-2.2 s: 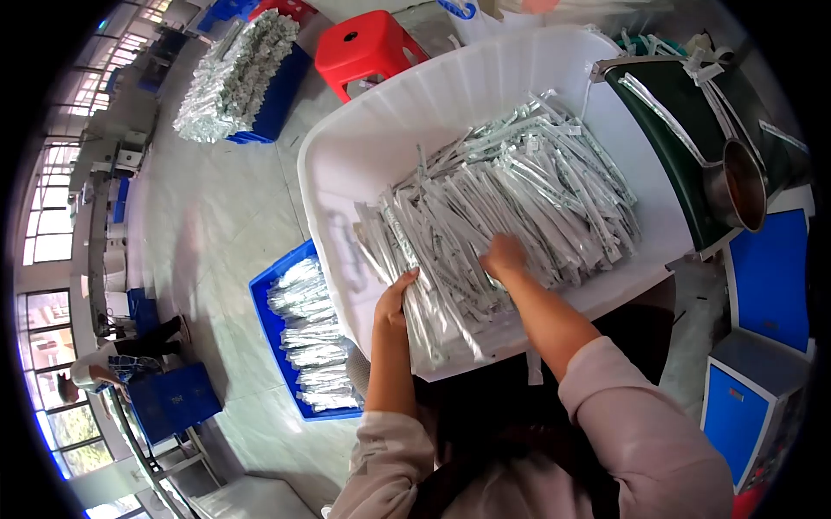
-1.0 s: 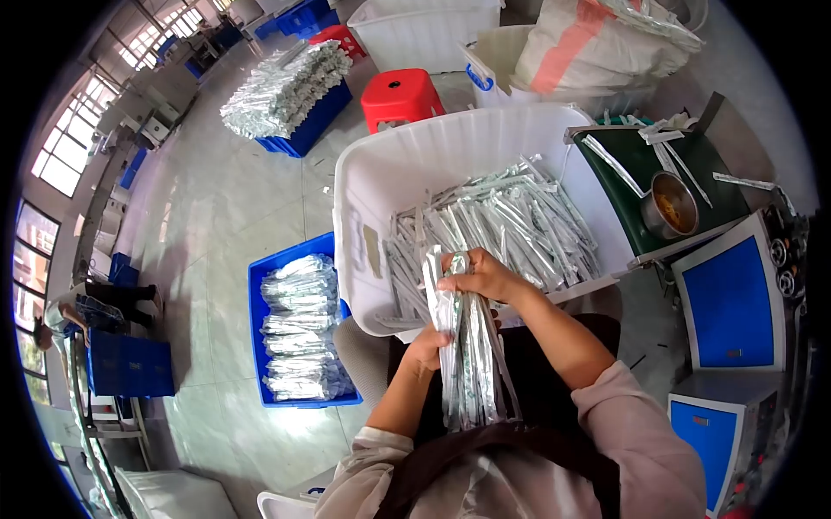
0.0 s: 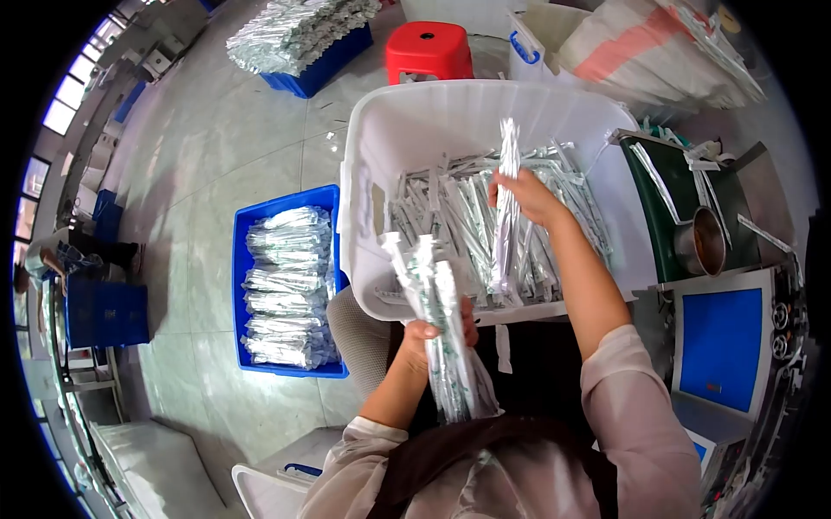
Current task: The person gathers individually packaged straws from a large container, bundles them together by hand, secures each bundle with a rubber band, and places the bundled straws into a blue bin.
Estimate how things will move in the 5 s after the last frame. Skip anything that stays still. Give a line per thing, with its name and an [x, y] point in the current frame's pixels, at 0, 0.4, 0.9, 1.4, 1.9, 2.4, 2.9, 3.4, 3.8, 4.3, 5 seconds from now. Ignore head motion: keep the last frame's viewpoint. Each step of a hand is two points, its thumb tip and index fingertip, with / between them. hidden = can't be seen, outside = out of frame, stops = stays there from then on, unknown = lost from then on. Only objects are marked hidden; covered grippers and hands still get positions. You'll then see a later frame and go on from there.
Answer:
bundle of wrapped straws: [445, 337] [481, 351] [529, 347] [537, 341] [527, 349] [511, 346] [454, 371] [475, 419] [448, 349] [276, 253] hidden
left hand: [427, 334]/[464, 308] [462, 338]/[509, 313] [537, 381]/[549, 340] [549, 356]/[549, 315] [543, 361]/[540, 320] [530, 362]/[532, 326] [451, 387]/[476, 351] [516, 414]/[535, 387] [462, 428]/[463, 370] [282, 263]/[273, 278] [458, 261]/[447, 242]
right hand: [497, 173]/[491, 181] [459, 304]/[453, 285] [683, 203]/[676, 195] [698, 244]/[694, 243] [712, 239]/[707, 238] [548, 328]/[563, 288] [540, 363]/[557, 371] [499, 391]/[479, 370] [456, 385]/[421, 353] [484, 298]/[486, 277] [470, 238]/[506, 207]

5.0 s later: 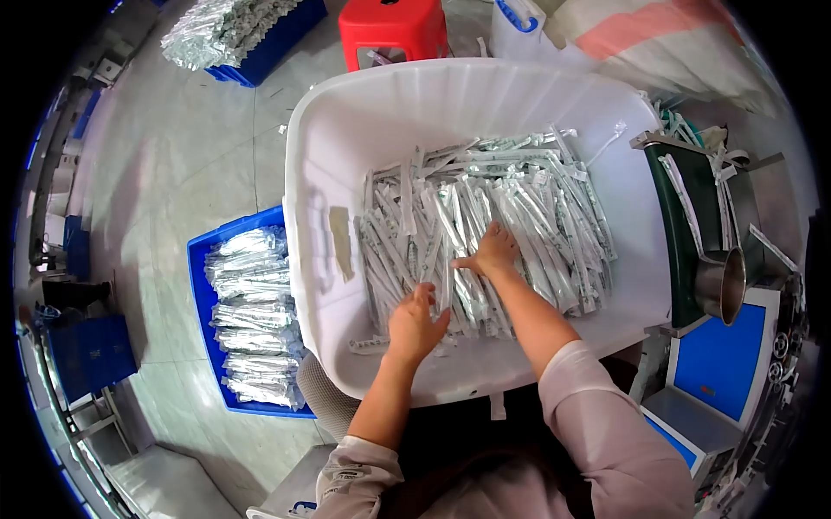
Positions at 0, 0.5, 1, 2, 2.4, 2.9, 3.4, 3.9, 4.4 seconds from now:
bundle of wrapped straws: [470, 257] [476, 259] [459, 296] [375, 315] [431, 341] [435, 398] [505, 469] [522, 484] [551, 465]
left hand: [445, 314]/[430, 291] [453, 322]/[442, 300] [465, 270]/[482, 264] [367, 299]/[378, 273] [425, 332]/[459, 297] [420, 394]/[442, 356] [483, 488]/[538, 457] [498, 490]/[550, 444] [545, 483]/[575, 439]
right hand: [456, 265]/[499, 221] [467, 262]/[490, 230] [445, 304]/[463, 262] [462, 258]/[476, 257] [471, 363]/[482, 352] [505, 324]/[543, 269] [523, 422]/[537, 302] [611, 401]/[522, 404] [618, 350]/[620, 350]

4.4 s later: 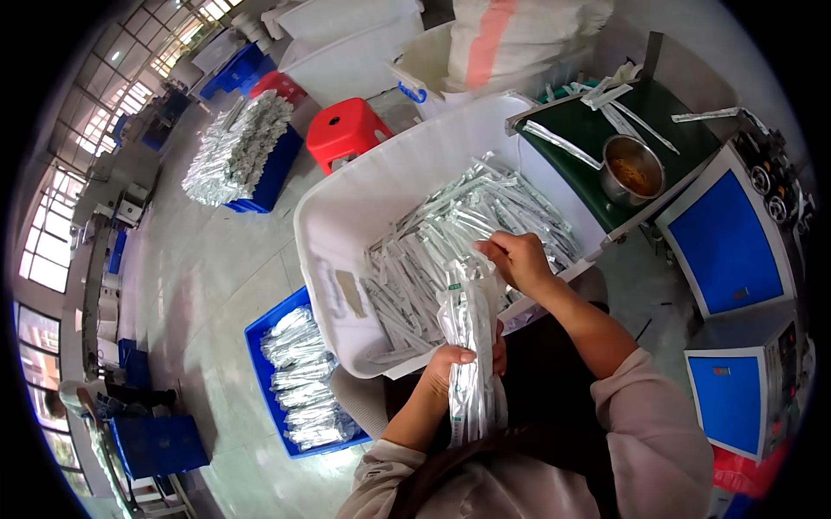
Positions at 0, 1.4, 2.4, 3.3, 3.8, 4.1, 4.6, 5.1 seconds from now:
bundle of wrapped straws: [474, 350] [426, 362] [470, 335] [425, 371] [415, 385] [421, 383] [430, 406] [400, 379]
left hand: [464, 359]/[498, 332] [420, 362]/[439, 328] [487, 354]/[484, 309] [433, 397]/[452, 352] [423, 421]/[454, 372] [437, 411]/[460, 368] [459, 406]/[477, 377] [457, 437]/[452, 403]
right hand: [478, 247]/[497, 252] [468, 195]/[469, 204] [623, 164]/[622, 169] [456, 279]/[446, 267] [453, 304]/[431, 291] [423, 315]/[403, 293] [443, 381]/[396, 356] [391, 402]/[382, 393]

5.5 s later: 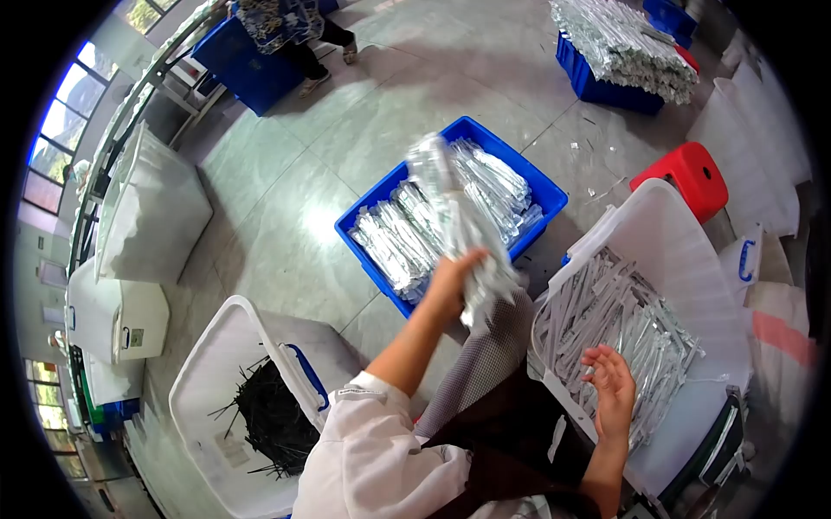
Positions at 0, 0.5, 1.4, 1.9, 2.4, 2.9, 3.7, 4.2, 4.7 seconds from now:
bundle of wrapped straws: hidden hidden [589, 323] [626, 358] [630, 412] [637, 431] [595, 485] [602, 438] [607, 455]
left hand: [484, 251]/[479, 247] [618, 299]/[615, 294] [588, 303]/[578, 305] [610, 303]/[590, 287] [634, 433]/[647, 406] [658, 420]/[662, 416] [628, 470]/[636, 475] [626, 427]/[655, 412] [626, 451]/[648, 424]
right hand: [600, 369]/[602, 346] [606, 355]/[619, 357] [587, 325]/[599, 327] [626, 345]/[628, 348] [603, 433]/[619, 408] [557, 509]/[567, 484] [643, 441]/[635, 435] [554, 497]/[541, 461] [554, 508]/[541, 487]

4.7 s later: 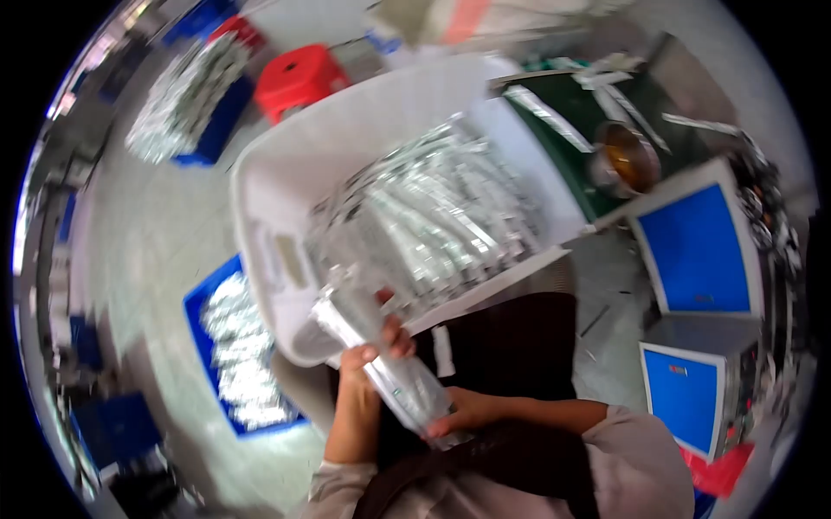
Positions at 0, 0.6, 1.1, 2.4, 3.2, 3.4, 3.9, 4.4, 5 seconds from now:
bundle of wrapped straws: [390, 361] [451, 351] hidden [398, 405] [379, 429] [401, 438] [356, 378] [219, 338] [237, 322]
left hand: [362, 359]/[385, 290] [459, 336]/[460, 291] unknown
right hand: [432, 435]/[420, 426] [628, 157]/[622, 159] [632, 155]/[627, 158] [453, 297]/[446, 287] [397, 342]/[375, 279] [444, 386]/[416, 343] [375, 390]/[366, 370] [322, 354]/[316, 325] [327, 358]/[321, 344]

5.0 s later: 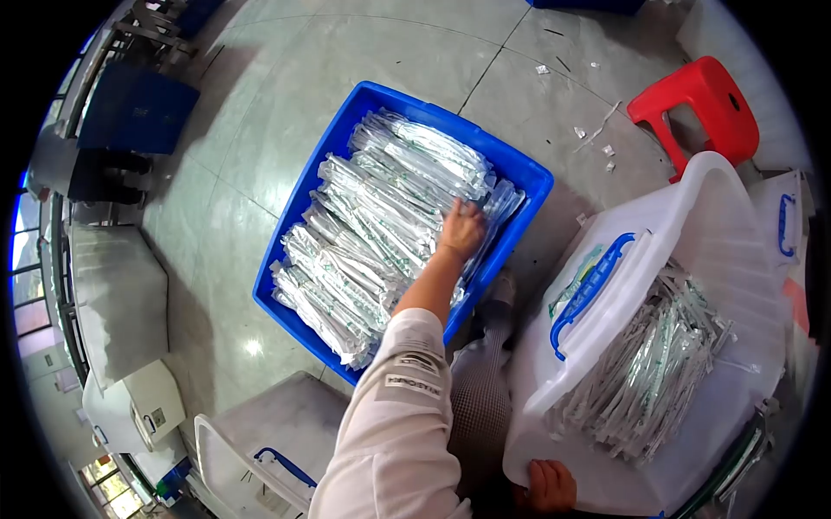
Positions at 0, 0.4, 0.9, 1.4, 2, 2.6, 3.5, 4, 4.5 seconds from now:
bundle of wrapped straws: hidden hidden hidden [649, 380] [637, 375] [701, 427] outside outside outside
left hand: [479, 230]/[480, 223] [458, 224]/[453, 186] [475, 304]/[461, 273] [630, 390]/[619, 356] [613, 384]/[612, 354] [653, 405]/[649, 366] outside/[606, 515] outside/[597, 507] outside/[617, 504]
right hand: [523, 479]/[533, 461] [517, 487]/[532, 466] [598, 491]/[622, 470] [655, 396]/[678, 389] [650, 385]/[659, 384] [692, 434]/[703, 422] outside outside [611, 516]/[636, 493]

